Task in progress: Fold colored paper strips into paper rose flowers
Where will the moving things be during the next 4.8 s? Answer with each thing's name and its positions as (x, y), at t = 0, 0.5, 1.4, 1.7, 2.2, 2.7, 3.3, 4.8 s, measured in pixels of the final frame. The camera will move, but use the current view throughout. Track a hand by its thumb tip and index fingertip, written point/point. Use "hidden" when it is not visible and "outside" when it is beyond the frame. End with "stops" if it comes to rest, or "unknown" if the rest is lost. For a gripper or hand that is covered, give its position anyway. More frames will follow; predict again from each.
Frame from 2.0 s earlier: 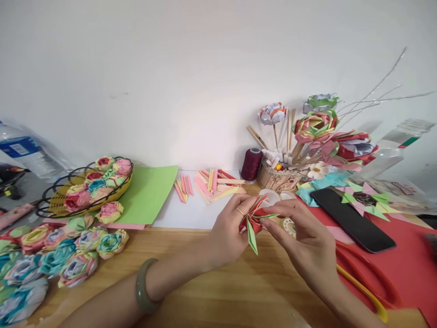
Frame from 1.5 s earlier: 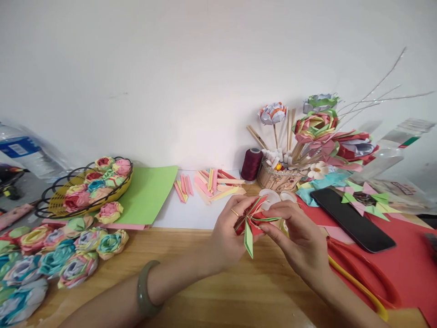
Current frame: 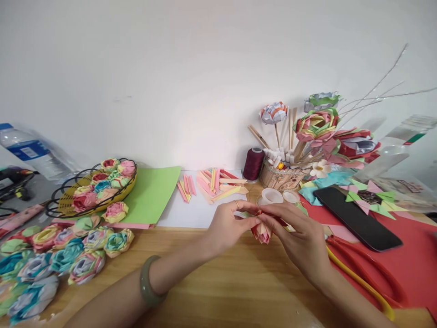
left hand: (265, 219)/(263, 215) (260, 220)/(256, 218) (259, 221)/(259, 219) (260, 223)/(260, 220) (260, 222)/(260, 221) (263, 225)/(263, 229) stops
right hand: (264, 216)/(259, 211) (267, 220)/(262, 217) (268, 222)/(266, 216) (269, 221)/(268, 219) (268, 221)/(270, 221) (269, 222)/(270, 222) (269, 223)/(273, 225) (272, 225)/(267, 227)

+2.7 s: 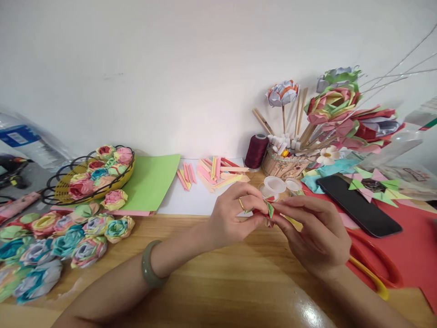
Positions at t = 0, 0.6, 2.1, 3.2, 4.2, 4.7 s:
red and pink paper rose with green leaves: (270, 212) (269, 212) (262, 208) (255, 229) (252, 228) (256, 229)
left hand: (268, 212)/(268, 216) (269, 213)/(269, 214) (269, 212)/(268, 213) (260, 211)/(257, 215) (255, 203)/(253, 210) (258, 204)/(253, 210)
right hand: (274, 209)/(275, 209) (273, 210)/(279, 212) (276, 212)/(271, 214) (265, 216)/(266, 221) (257, 214)/(261, 212) (261, 211)/(267, 216)

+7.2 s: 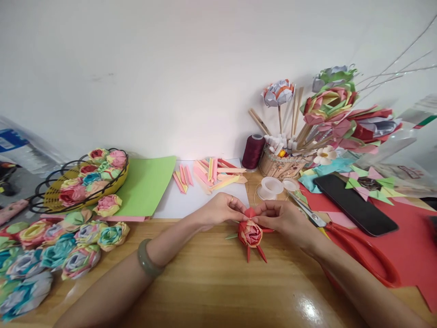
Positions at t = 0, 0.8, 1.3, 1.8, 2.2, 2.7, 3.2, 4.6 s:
red and pink paper rose with green leaves: (251, 232) (252, 234) (253, 237) (254, 240) (252, 221) (252, 208) (254, 204) (255, 203)
left hand: (250, 220)/(249, 215) (246, 222)/(247, 216) (251, 227)/(251, 220) (246, 229)/(250, 221) (260, 219)/(259, 191) (270, 222)/(258, 210) (264, 220)/(252, 195) (264, 213)/(255, 195)
right hand: (250, 218)/(250, 218) (250, 219)/(256, 222) (250, 218)/(253, 222) (253, 222)/(256, 227) (266, 211)/(263, 211) (269, 212)/(261, 209) (271, 207)/(265, 205) (286, 190)/(276, 183)

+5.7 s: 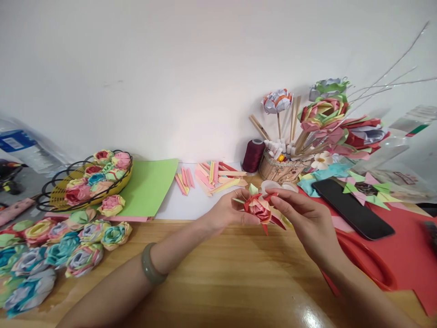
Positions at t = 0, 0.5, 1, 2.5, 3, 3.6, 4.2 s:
red and pink paper rose with green leaves: (259, 209) (255, 216) (254, 218) (263, 228) (259, 237) (255, 242) (253, 241)
left hand: (261, 224)/(255, 202) (256, 194)/(260, 201) (252, 205)/(251, 204) (257, 214)/(254, 211) (255, 221)/(254, 218) (254, 226)/(252, 221) (252, 226)/(251, 222)
right hand: (271, 200)/(265, 192) (266, 209)/(257, 194) (258, 209)/(257, 203) (266, 203)/(262, 205) (262, 219)/(267, 220) (257, 222)/(260, 226) (255, 223)/(257, 224)

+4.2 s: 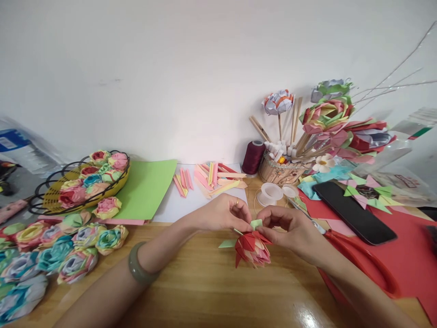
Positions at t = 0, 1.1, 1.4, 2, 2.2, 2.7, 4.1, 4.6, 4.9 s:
red and pink paper rose with green leaves: (253, 247) (248, 249) (248, 245) (248, 237) (248, 225) (251, 214) (258, 224) (256, 224) (257, 217)
left hand: (252, 231)/(251, 226) (250, 234)/(252, 228) (244, 230)/(248, 227) (243, 223)/(248, 223) (254, 218)/(261, 211) (265, 225)/(260, 213) (265, 233)/(257, 189) (265, 230)/(256, 189) (274, 234)/(256, 191)
right hand: (255, 227)/(257, 228) (256, 232)/(254, 237) (255, 228)/(255, 234) (259, 223)/(253, 224) (264, 218)/(259, 218) (268, 216)/(263, 210) (264, 232)/(259, 217) (264, 231)/(260, 219) (268, 231)/(260, 202)

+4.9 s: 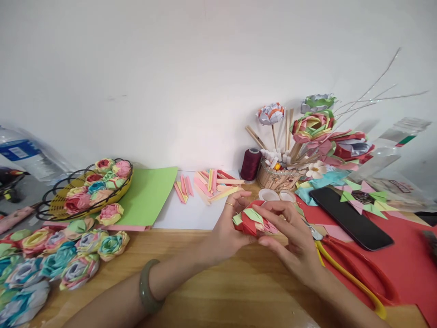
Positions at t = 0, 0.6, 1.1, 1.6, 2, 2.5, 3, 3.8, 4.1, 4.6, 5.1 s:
red and pink paper rose with green leaves: (253, 221) (250, 220) (253, 216) (245, 257) (251, 273) (254, 242) (254, 234) (253, 226) (250, 224) (248, 227) (251, 227)
left hand: (269, 238)/(252, 197) (240, 196)/(259, 212) (243, 199)/(250, 200) (253, 208)/(251, 210) (230, 201)/(237, 200) (255, 222)/(260, 222) (256, 220)/(256, 219) (251, 218)/(253, 221) (254, 221)/(252, 224) (252, 218)/(259, 218) (251, 217)/(254, 219)
right hand: (262, 235)/(254, 207) (265, 222)/(255, 207) (272, 209)/(264, 199) (262, 213)/(256, 204) (254, 309)/(238, 271) (253, 230)/(245, 238) (256, 220)/(246, 229) (256, 220)/(255, 220) (259, 218)/(260, 225) (259, 224)/(260, 227) (260, 222)/(262, 223)

